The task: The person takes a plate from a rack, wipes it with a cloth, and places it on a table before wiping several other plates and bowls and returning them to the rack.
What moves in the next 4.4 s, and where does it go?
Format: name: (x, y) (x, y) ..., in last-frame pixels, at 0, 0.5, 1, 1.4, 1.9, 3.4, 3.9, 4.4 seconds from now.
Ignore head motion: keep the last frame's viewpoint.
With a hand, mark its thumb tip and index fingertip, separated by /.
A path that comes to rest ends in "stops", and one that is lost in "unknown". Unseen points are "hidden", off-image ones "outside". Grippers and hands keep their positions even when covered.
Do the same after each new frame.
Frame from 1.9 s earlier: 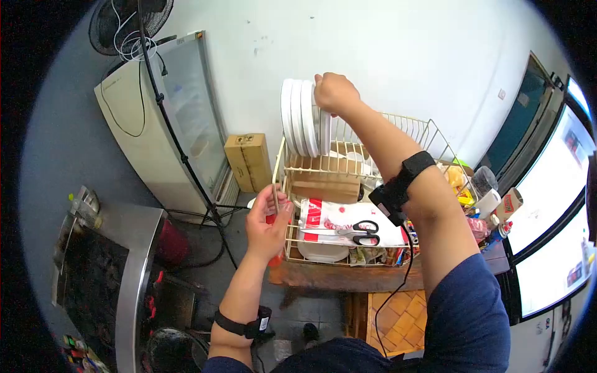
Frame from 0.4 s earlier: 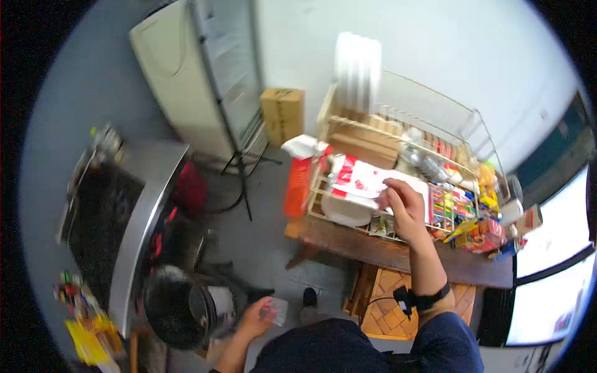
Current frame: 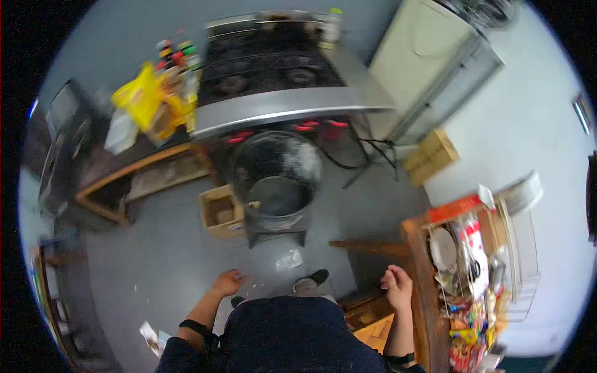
left hand: (245, 279)/(238, 273) (175, 334)/(174, 338) (123, 325)/(128, 329) (121, 329)/(129, 333) (113, 345)/(117, 346) unknown
right hand: (389, 273)/(389, 267) (234, 268)/(237, 263) (202, 235)/(206, 233) (90, 228)/(91, 223) (84, 246)/(86, 247) unknown

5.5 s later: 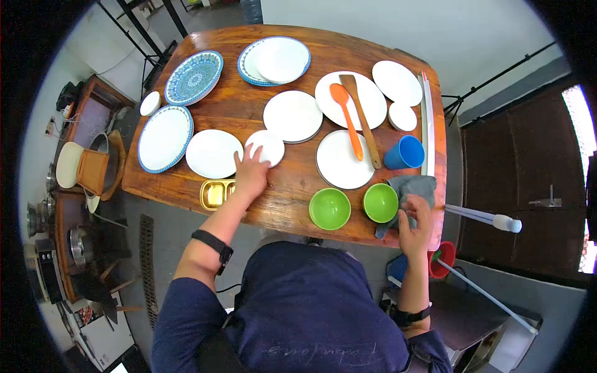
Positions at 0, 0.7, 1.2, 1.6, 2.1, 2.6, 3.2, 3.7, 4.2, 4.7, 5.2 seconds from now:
white plate with dark rim: (293, 117) (294, 116) (287, 120) (276, 123) (197, 111) (177, 123) (203, 139) (251, 128) (260, 132) (295, 110) (241, 105)
gray cloth: (410, 196) (410, 187) (410, 187) (410, 187) (410, 187) (410, 187) (415, 196) (416, 193) (449, 222) (326, 102) (258, 109)
small white bowl: (265, 148) (300, 182) stops
left hand: (264, 170)/(267, 166) (264, 116)/(261, 115) (259, 119)/(263, 120) (253, 124)/(254, 121) (172, 126)/(171, 120) (146, 143)/(144, 137) (177, 152)/(184, 147) (215, 143)/(229, 129) (225, 132)/(239, 125) (240, 94)/(255, 73) (181, 104)/(202, 88)
right hand: (404, 213)/(410, 200) (377, 195)/(384, 183) (386, 195)/(392, 183) (382, 187)/(388, 177) (372, 176)/(375, 165) (363, 172)/(366, 162) (414, 214)/(430, 208) (408, 214)/(425, 212) (472, 232)/(473, 226) (304, 139)/(325, 82) (236, 152)/(222, 120)

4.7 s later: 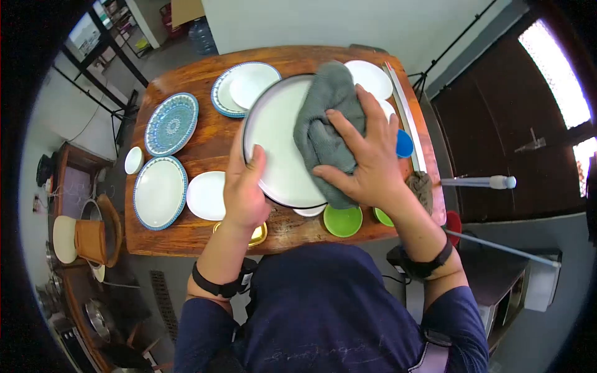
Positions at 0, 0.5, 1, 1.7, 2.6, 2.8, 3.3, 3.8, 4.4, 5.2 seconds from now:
white plate with dark rim: (300, 142) (239, 149) (252, 154) (228, 153) (220, 166) (221, 164) (233, 166) (252, 159) (219, 171) (221, 162)
gray cloth: (329, 131) (275, 149) (279, 149) (297, 175) (266, 168) (270, 165) (305, 159) (284, 121) (282, 124) (295, 102)
left hand: (258, 144)/(260, 118) (194, 163)/(208, 141) (195, 160)/(223, 142) (194, 173)/(199, 155) (185, 174)/(199, 159) (187, 165)/(204, 154) (204, 186)/(205, 163) (237, 190)/(240, 167) (219, 200)/(216, 179) (197, 189)/(199, 160)
right hand: (323, 170)/(330, 116) (262, 195)/(241, 170) (248, 187)/(207, 147) (291, 189)/(271, 159) (278, 203)/(239, 182) (266, 196)/(241, 185) (280, 168)/(266, 115) (246, 220)/(213, 180) (244, 141)/(241, 96) (246, 120)/(238, 67)

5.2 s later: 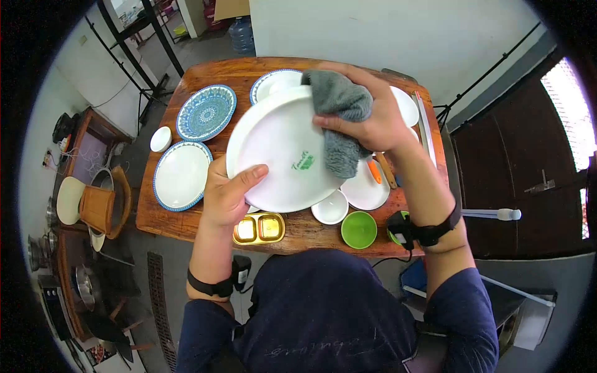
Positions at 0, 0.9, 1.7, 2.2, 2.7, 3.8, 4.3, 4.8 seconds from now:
white plate with dark rim: (287, 151) (199, 159) (294, 262) outside outside outside outside hidden
gray cloth: (340, 117) (315, 152) (295, 168) (295, 168) hidden hidden hidden hidden
left hand: (261, 169)/(264, 145) (177, 178)/(177, 164) (256, 285)/(274, 279) outside (361, 335)/(360, 333) outside outside outside
right hand: (320, 120)/(320, 74) (303, 142)/(292, 116) (326, 246)/(318, 226) outside outside outside outside unknown

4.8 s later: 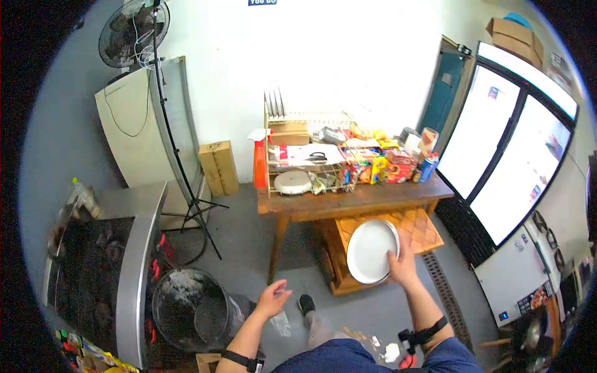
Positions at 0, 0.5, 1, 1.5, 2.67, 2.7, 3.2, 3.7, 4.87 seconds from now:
white plate with dark rim: (373, 252) (318, 94) (292, 96) (285, 98) (286, 98) (286, 98) (286, 98) hidden hidden
left hand: (290, 292)/(285, 282) (267, 137)/(257, 129) (274, 125)/(264, 115) (277, 126)/(265, 116) (273, 170)/(255, 158) (273, 177)/(255, 165) (291, 364)/(280, 358) outside outside
right hand: (392, 252)/(400, 229) (327, 74)/(330, 70) (295, 76)/(298, 76) (284, 78)/(288, 79) (299, 97)/(309, 90) (301, 99)/(311, 91) (327, 242)/(329, 231) (322, 347)/(323, 338) unknown

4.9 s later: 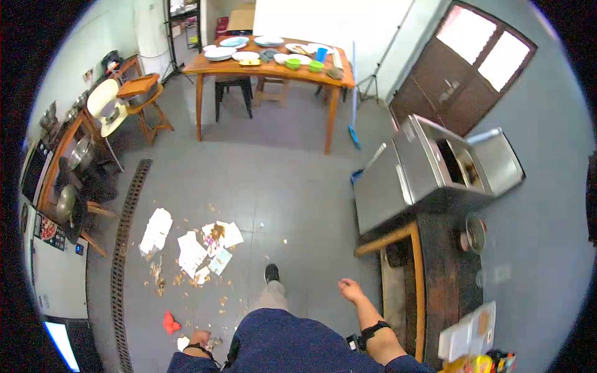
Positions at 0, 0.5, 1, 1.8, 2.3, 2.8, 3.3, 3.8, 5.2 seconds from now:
orange spoon and wooden spatula: (300, 49) (300, 49) (300, 49) (300, 49) (300, 49) (301, 52) (288, 46) (279, 55) (281, 56)
left hand: (209, 332)/(211, 327) (232, 205)/(225, 208) (239, 157)/(233, 161) (253, 55)/(251, 56) (251, 56)/(248, 56) (256, 57)/(253, 57) (253, 53)/(252, 53) (245, 51)/(243, 51) (243, 54)/(242, 54)
right hand: (338, 286)/(343, 281) (349, 248)/(349, 250) (347, 152)/(348, 154) (294, 46)/(298, 43) (299, 50)/(303, 49) (302, 51)/(305, 51) (295, 46)/(296, 46) (287, 52)/(288, 53) (299, 51)/(297, 50)

